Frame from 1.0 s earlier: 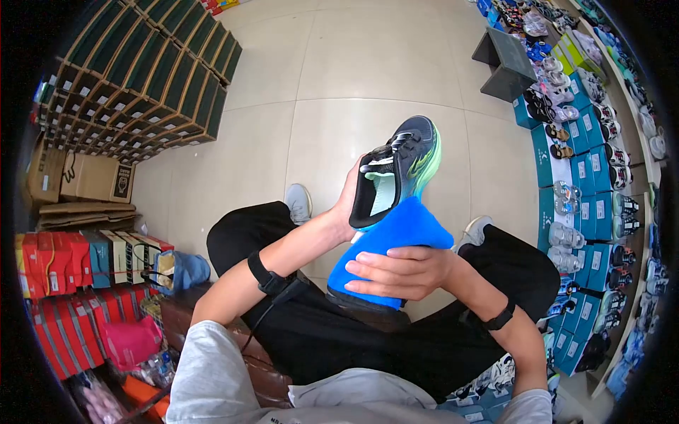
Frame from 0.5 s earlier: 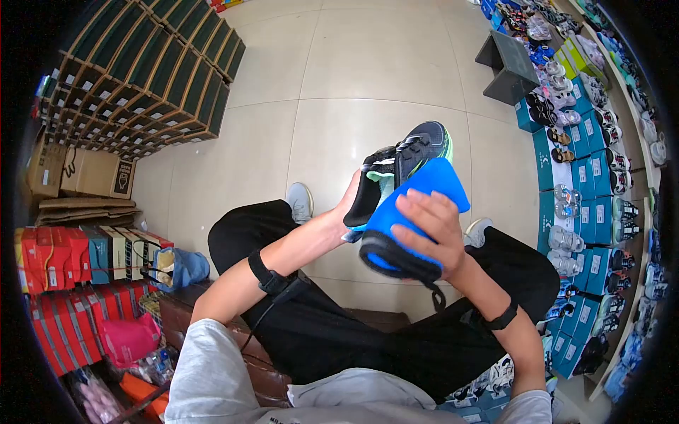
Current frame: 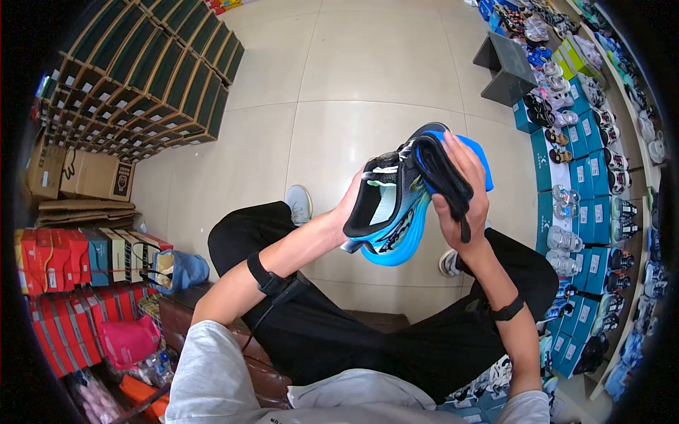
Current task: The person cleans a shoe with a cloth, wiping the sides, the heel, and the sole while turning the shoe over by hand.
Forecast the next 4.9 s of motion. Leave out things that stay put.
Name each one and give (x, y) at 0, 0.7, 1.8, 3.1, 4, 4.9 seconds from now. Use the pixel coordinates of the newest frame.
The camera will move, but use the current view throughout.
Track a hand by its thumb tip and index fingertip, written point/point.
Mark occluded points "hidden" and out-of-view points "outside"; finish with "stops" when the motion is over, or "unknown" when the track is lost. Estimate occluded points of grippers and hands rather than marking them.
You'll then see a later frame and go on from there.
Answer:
navy, green and blue sneaker: (395, 196) (400, 184) (405, 206) (410, 213) (394, 223) (404, 224)
blue cleaning cloth with black trim: (451, 172) (392, 261) (481, 158) (463, 187) (433, 190) (424, 218)
left hand: (385, 159)/(412, 168) (379, 156)/(408, 166) (400, 165)/(423, 180) (389, 148)/(432, 174) (391, 157)/(423, 182) (411, 164)/(434, 201)
right hand: (430, 195)/(444, 145) (382, 283)/(355, 283) (463, 167)/(481, 130) (474, 228)/(448, 163) (413, 224)/(415, 179) (404, 268)/(392, 233)

